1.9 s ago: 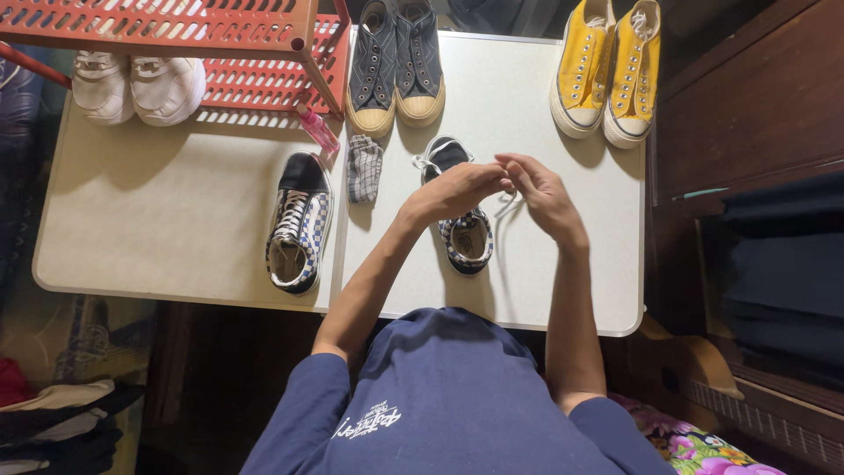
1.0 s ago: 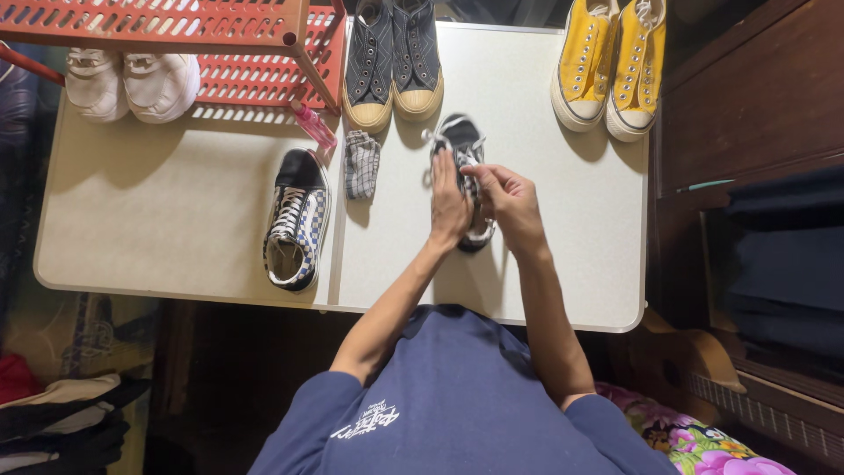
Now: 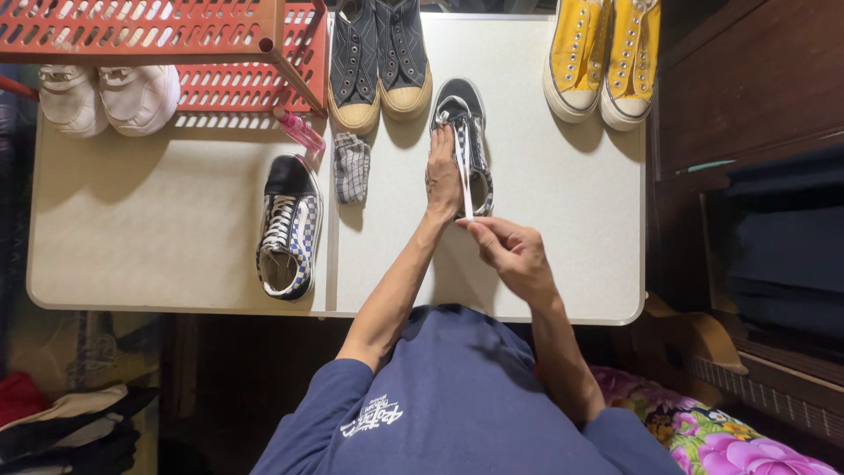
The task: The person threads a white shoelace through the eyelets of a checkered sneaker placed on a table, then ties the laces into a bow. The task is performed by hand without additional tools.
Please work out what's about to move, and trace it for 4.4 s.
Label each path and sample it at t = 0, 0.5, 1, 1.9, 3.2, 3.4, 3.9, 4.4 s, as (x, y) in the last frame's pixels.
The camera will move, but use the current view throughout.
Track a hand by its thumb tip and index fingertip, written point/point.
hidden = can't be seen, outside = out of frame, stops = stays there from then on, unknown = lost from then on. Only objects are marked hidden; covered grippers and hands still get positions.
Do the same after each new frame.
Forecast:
white shoelace: (467, 191) (482, 206) (470, 197) (473, 181) (465, 197) (462, 210) (468, 199) (471, 183)
left hand: (461, 154)/(445, 125) (446, 117)/(429, 102) (459, 81)/(457, 58) (453, 85)/(460, 75) (458, 100)/(462, 83) (449, 113)/(463, 83) (450, 109)/(458, 88) (454, 106)/(459, 93)
right hand: (475, 229)/(460, 222) (496, 224)/(485, 226) (485, 225)/(473, 220) (479, 116)/(476, 104) (469, 151)/(475, 153) (467, 154)/(471, 154) (466, 143)/(466, 128) (473, 98)/(472, 92)

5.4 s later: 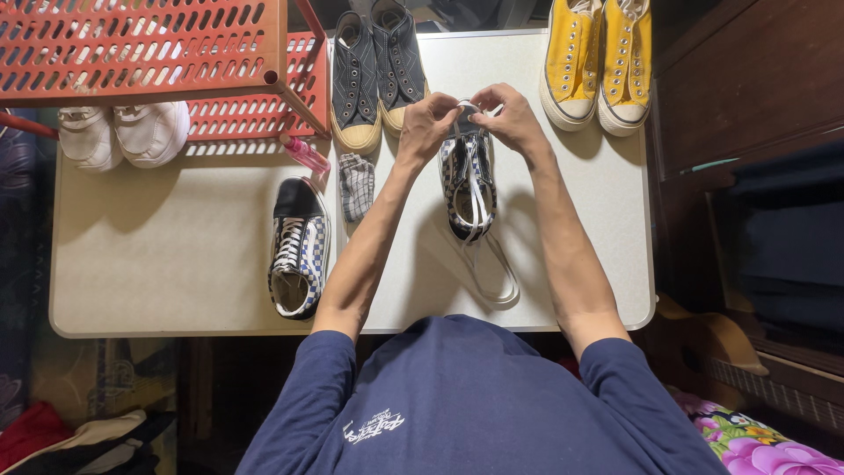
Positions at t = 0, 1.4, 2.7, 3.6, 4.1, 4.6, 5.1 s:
white shoelace: (476, 198) (474, 212) (470, 143) (469, 164) (474, 185) (472, 206) (469, 207)
left hand: (458, 109)/(457, 105) (465, 118)/(462, 95) (464, 114)/(448, 96) (455, 118)/(457, 104) (455, 122)/(460, 104) (468, 143)/(469, 134) (462, 141)/(464, 139)
right hand: (472, 117)/(476, 105) (473, 162)/(480, 157) (472, 162)/(472, 160) (473, 176)/(471, 177) (467, 215)/(467, 212) (481, 153)/(482, 144) (477, 149)/(475, 147)

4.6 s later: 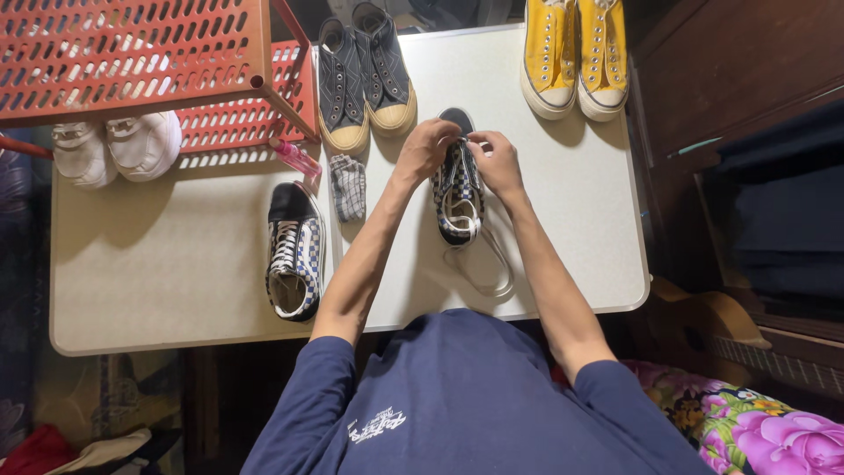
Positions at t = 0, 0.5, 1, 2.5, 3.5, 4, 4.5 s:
left hand: (456, 136)/(456, 127) (450, 135)/(451, 133) (449, 141)/(448, 138) (449, 143)/(444, 139) (444, 185)/(431, 164) (436, 164)/(429, 138) (436, 162)/(427, 141)
right hand: (469, 145)/(469, 136) (466, 141)/(463, 140) (469, 139)/(467, 136) (460, 140)/(460, 138) (475, 176)/(472, 166) (462, 168)/(455, 157) (444, 160)/(445, 154)

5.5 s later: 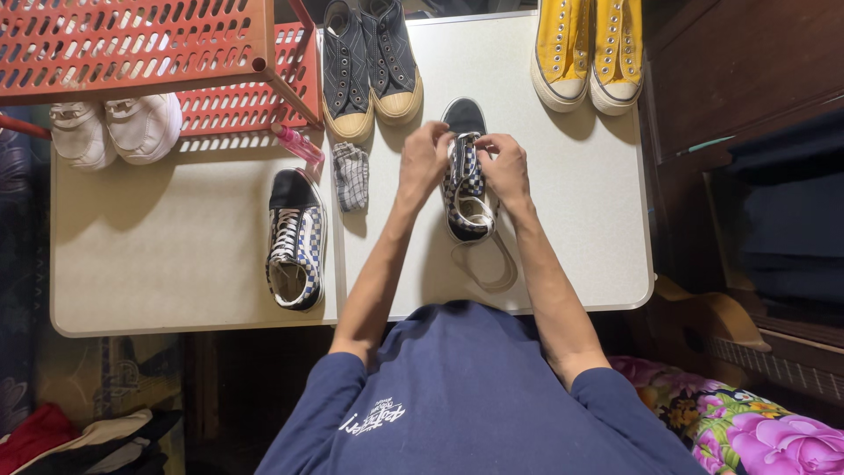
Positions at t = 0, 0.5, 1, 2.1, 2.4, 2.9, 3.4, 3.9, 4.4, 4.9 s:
right hand: (480, 151)/(477, 143) (474, 152)/(476, 140) (459, 153)/(459, 143) (455, 151)/(459, 149) (455, 152)/(455, 152) (455, 148)/(454, 148) (455, 151)/(456, 150) (452, 159)/(458, 154) (456, 164)/(460, 161) (479, 168)/(473, 160)

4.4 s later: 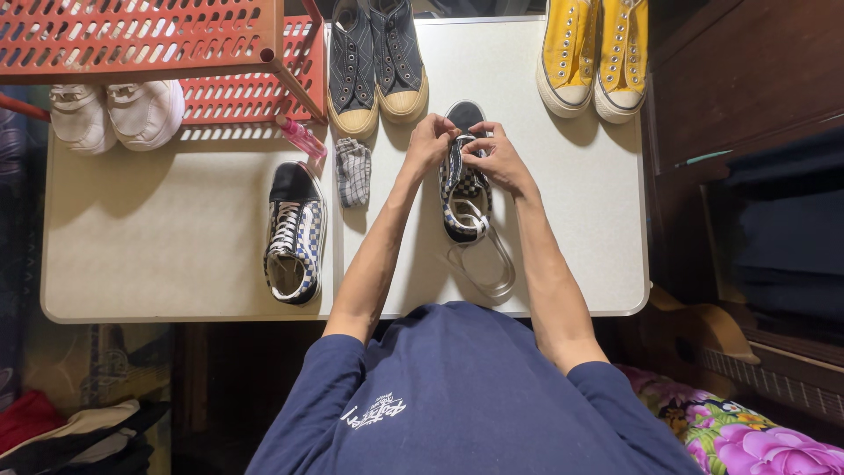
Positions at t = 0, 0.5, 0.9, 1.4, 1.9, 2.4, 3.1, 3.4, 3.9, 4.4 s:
left hand: (451, 129)/(448, 126) (464, 140)/(466, 123) (467, 133)/(471, 128) (470, 125)/(471, 124) (469, 129)/(461, 131) (460, 130)/(456, 124) (459, 133)/(457, 125) (464, 145)/(460, 139) (466, 153)/(460, 138) (460, 147)/(462, 139)
right hand: (462, 159)/(466, 157) (485, 164)/(479, 156) (486, 159)/(487, 148) (482, 137)/(481, 126) (477, 129)/(478, 124) (472, 133)/(472, 123) (469, 130)/(476, 120) (473, 129)/(473, 120) (472, 154)/(468, 132) (491, 153)/(478, 129)

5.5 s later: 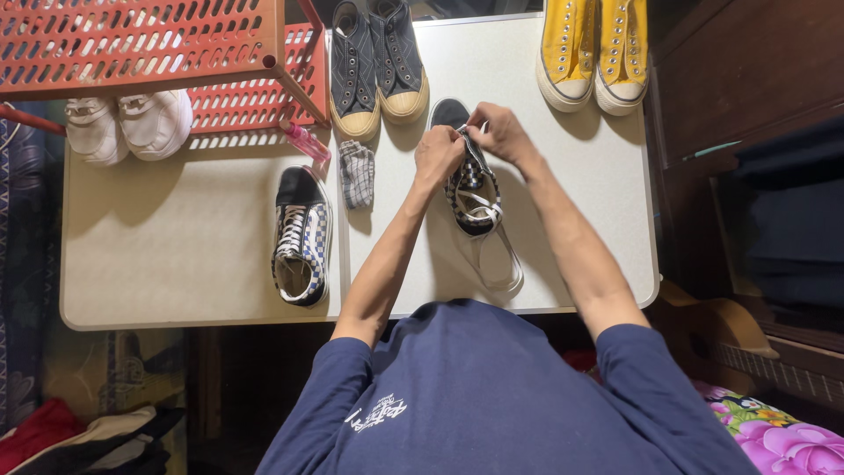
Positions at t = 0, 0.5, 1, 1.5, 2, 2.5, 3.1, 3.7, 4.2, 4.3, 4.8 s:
white shoelace: (477, 197) (478, 197) (478, 196) (478, 196) (471, 192) (469, 186) (473, 188) (483, 192) (505, 175) (504, 176) (485, 133)
left hand: (462, 138)/(459, 140) (464, 135)/(460, 139) (463, 136)/(460, 140) (463, 138)/(460, 140) (465, 136)/(460, 144) (461, 137)/(460, 148) (447, 152)/(447, 135) (457, 160)/(452, 147) (482, 144)/(482, 108) (478, 142)/(485, 105) (482, 122)/(486, 71)
right hand: (468, 131)/(473, 126) (472, 127)/(479, 128) (473, 132)/(471, 119) (467, 128)/(465, 126) (482, 153)/(478, 137) (498, 144)/(493, 134) (488, 156)/(478, 147) (466, 148)/(464, 149) (510, 121)/(491, 123) (513, 122)/(492, 124) (525, 98)/(496, 70)

